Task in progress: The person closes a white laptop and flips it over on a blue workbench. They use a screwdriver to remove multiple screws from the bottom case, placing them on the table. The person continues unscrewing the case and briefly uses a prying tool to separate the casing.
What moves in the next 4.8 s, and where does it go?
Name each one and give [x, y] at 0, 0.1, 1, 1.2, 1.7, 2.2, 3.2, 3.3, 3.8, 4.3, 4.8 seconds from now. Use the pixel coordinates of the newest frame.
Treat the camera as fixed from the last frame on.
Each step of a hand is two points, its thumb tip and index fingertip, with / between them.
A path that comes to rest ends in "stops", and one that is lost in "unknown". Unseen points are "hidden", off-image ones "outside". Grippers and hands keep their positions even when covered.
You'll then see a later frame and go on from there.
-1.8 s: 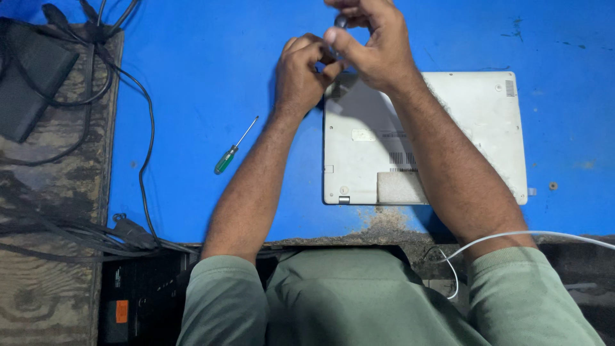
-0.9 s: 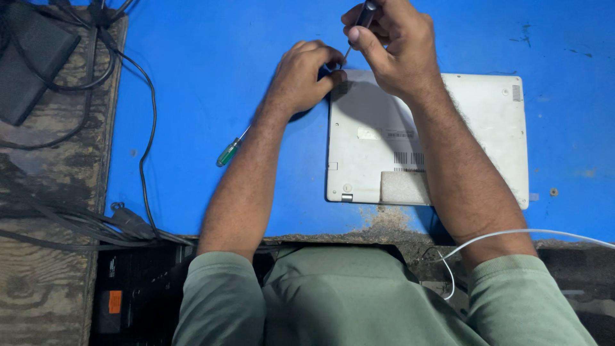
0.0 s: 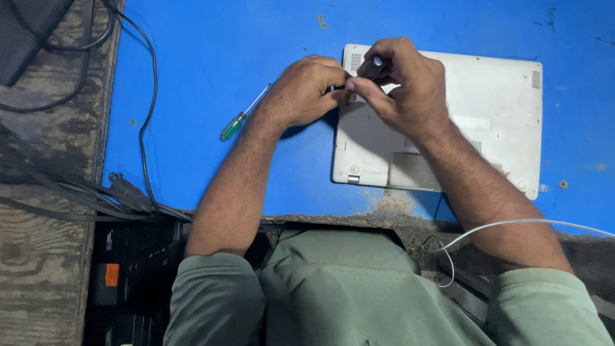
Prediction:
black-handled screwdriver: [368, 70] [367, 72] [357, 79] [359, 70] [360, 78] hidden hidden hidden [373, 81] stops
left hand: [351, 100]/[345, 96] [349, 101]/[343, 97] [355, 105]/[345, 97] [357, 109]/[342, 95] [357, 103]/[359, 80] [357, 98]/[353, 76] [356, 103]/[352, 86] [355, 103]/[354, 88] [327, 102]/[338, 81] [332, 98]/[341, 87] [280, 61]/[284, 44]
right hand: [349, 77]/[371, 54] [345, 81]/[373, 57] [360, 93]/[347, 59] [354, 88]/[368, 57] [359, 94]/[355, 66] [355, 72]/[368, 61] [364, 77]/[357, 73] [357, 77]/[346, 70] [371, 85]/[385, 62] [365, 92]/[379, 75] [371, 91]/[385, 73]

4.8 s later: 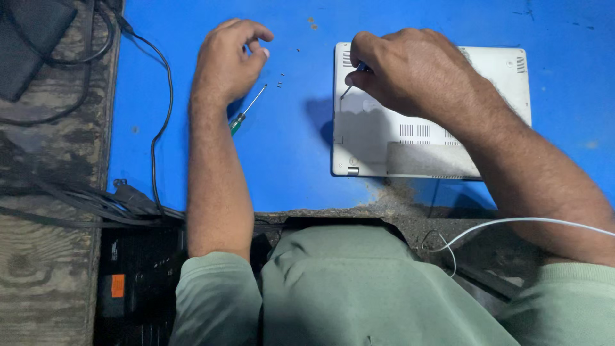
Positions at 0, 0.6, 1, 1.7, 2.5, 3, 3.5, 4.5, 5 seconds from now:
black-handled screwdriver: [357, 73] [350, 72] [358, 131] [348, 136] hidden hidden [309, 120] [443, 119] [486, 119]
left hand: [263, 54]/[266, 36] [328, 107]/[329, 92] [308, 98]/[288, 89] [338, 152]/[335, 148] [336, 153]/[326, 142] [321, 141]/[312, 127] [314, 133]/[303, 133] [290, 124]/[279, 93] [343, 133]/[334, 111]
right hand: [355, 79]/[368, 61] [346, 76]/[361, 55] [353, 141]/[371, 124] [339, 152]/[372, 130] [340, 147]/[336, 131] [311, 134]/[305, 123] [319, 128]/[292, 105] [435, 125]/[460, 87] [474, 125]/[515, 101]

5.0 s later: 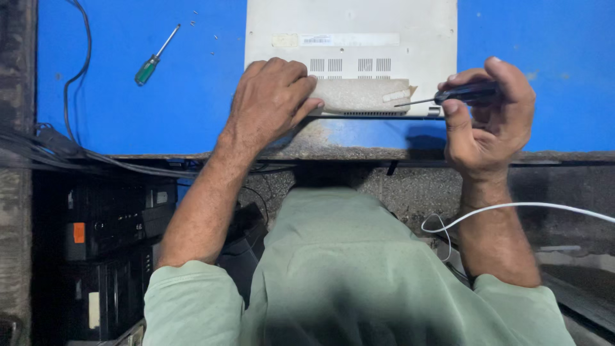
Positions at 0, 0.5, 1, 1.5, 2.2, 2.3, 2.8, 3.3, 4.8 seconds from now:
black-handled screwdriver: [461, 94] [459, 93] [453, 112] [446, 106] [427, 109] [426, 106] [439, 101] [434, 102] [407, 83]
taped foam pad: [362, 95] [374, 97] [379, 100] [383, 85] [381, 86] [382, 85] [382, 87] [380, 90] [301, 93]
left hand: [319, 110]/[309, 86] [354, 116]/[341, 91] [365, 120]/[348, 87] [362, 86]/[348, 84] [360, 89]/[347, 83] [360, 89]/[347, 83] [359, 91]/[347, 84] [362, 94]/[350, 84] [397, 103]/[387, 94]
right hand: [450, 101]/[491, 74] [449, 98]/[474, 65] [443, 114]/[477, 94] [436, 111]/[465, 91] [400, 113]/[423, 90] [412, 112]/[428, 87] [448, 70]/[432, 86] [462, 62]/[426, 80] [388, 97]/[422, 46]

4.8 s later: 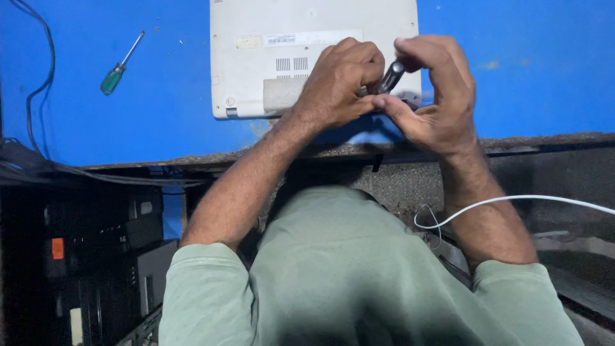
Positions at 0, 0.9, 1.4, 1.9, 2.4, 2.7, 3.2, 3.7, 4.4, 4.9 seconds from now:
black-handled screwdriver: [390, 79] [405, 83] [422, 82] [409, 84] [418, 82] [422, 85] [401, 107] [350, 95] [345, 98] [346, 104]
taped foam pad: [286, 94] [290, 90] [357, 91] [285, 92] [286, 92] [285, 95] [338, 99] [322, 92] [328, 95] [323, 101]
left hand: [382, 100]/[372, 91] [385, 99]/[384, 85] [351, 101]/[368, 71] [368, 91]/[371, 88] [363, 107]/[371, 93] [380, 116]/[370, 104] [192, 78]/[179, 86] [318, 116]/[308, 83] [326, 101]/[315, 90] [325, 113]/[312, 99]
right hand: [373, 94]/[402, 42] [404, 88]/[405, 56] [413, 84]/[427, 57] [402, 86]/[411, 59] [408, 83]/[421, 56] [410, 89]/[430, 58] [394, 107]/[398, 87] [350, 98]/[344, 73] [330, 103]/[333, 72] [335, 110]/[338, 71]

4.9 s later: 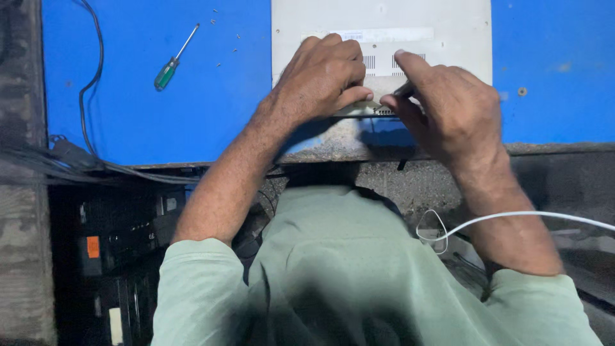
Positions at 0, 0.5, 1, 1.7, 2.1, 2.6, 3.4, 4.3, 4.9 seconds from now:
black-handled screwdriver: [404, 92] [408, 85] [419, 94] [420, 104] [431, 106] [432, 124] [445, 122] [405, 118] [376, 103]
taped foam pad: [379, 88] [370, 89] [380, 91] [382, 94] [386, 94] [383, 94] [385, 96] [421, 99] [421, 99]
left hand: [370, 99]/[357, 84] [370, 99]/[355, 85] [378, 106]/[357, 91] [380, 108]/[361, 97] [385, 114]/[364, 100] [384, 114]/[363, 101] [383, 113]/[361, 101] [281, 86]/[275, 76] [285, 90]/[284, 62]
right hand: [390, 98]/[401, 56] [416, 81]/[407, 79] [451, 94]/[426, 87] [452, 99]/[422, 98] [460, 93]/[432, 100] [489, 112]/[441, 96] [496, 101]/[453, 103] [453, 91]/[412, 105] [408, 86]/[376, 95]

